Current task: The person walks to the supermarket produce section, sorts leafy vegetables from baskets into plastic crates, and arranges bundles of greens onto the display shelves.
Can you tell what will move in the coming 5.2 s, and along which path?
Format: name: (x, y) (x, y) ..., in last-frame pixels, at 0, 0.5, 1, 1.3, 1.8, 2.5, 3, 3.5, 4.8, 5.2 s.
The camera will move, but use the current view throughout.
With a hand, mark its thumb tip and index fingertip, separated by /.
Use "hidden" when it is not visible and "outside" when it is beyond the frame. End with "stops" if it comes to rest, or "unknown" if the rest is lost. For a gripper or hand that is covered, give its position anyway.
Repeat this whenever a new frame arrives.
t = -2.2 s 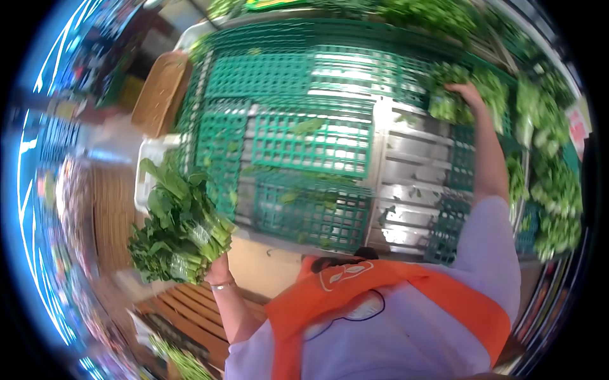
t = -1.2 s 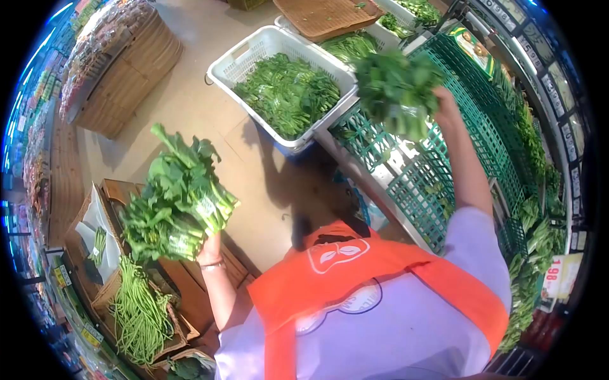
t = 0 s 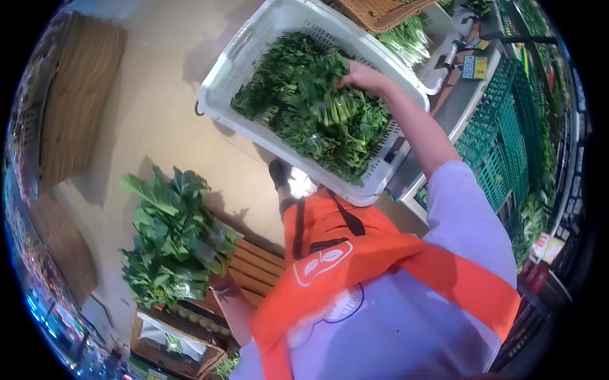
bundle of leafy greens: (325, 87) (339, 69) (339, 69) (339, 69) (339, 69) (339, 69) (339, 69) (339, 69) (339, 69) hidden
taped bundle of broad-leaf greens: (186, 217) (184, 198) (187, 193) (199, 180) (232, 156) (295, 104) (310, 91) (308, 90) (318, 92) (318, 92)
taped bundle of broad-leaf greens: (162, 271) (150, 238) (150, 234) (160, 221) (188, 179) (267, 97) (243, 105) (253, 102) (320, 125) (320, 125)
brown wicker basket: (381, 11) (381, 11) (381, 11) (381, 11) (381, 11) (381, 11) (381, 11) (381, 11) outside outside
left hand: (190, 260)/(193, 240) (173, 238)/(178, 220) (175, 235)/(181, 216) (178, 226)/(186, 208) (192, 197)/(204, 179) (240, 131)/(261, 119) (218, 144)/(230, 128) (233, 139)/(244, 126) (274, 180)/(264, 152) (249, 213)/(250, 213)
right hand: (334, 87)/(323, 72) (302, 105)/(306, 77) (303, 145)/(304, 117) (298, 145)/(298, 118) (304, 114)/(309, 95) (309, 117)/(303, 101) (329, 105)/(320, 76) (326, 104)/(319, 79) (389, 26)/(400, 39) (377, 24)/(373, 20)

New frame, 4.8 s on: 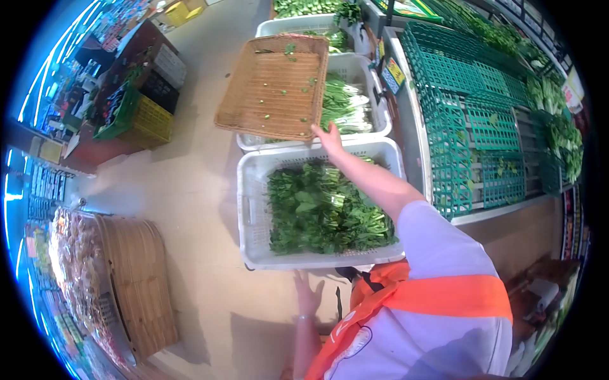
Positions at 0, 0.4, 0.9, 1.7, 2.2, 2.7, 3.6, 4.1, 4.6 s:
brown wicker basket: (274, 87) (269, 92) (243, 150) (361, 235) (413, 290) (293, 324) (266, 145) (313, 128) (322, 119)
left hand: (325, 284)/(306, 271) (320, 314)/(323, 314) (272, 335)/(264, 321) (276, 350)/(254, 326) outside/(302, 358) outside/(231, 364) (228, 208)/(235, 193) (341, 189)/(329, 190) (541, 296)/(539, 296)
right hand: (313, 129)/(330, 123) (309, 129)/(306, 126) (332, 215)/(321, 202) (418, 317)/(417, 286) (433, 350)/(438, 324) (370, 364)/(360, 343) (389, 333)/(391, 322) (434, 344)/(436, 340) (478, 300)/(478, 294)

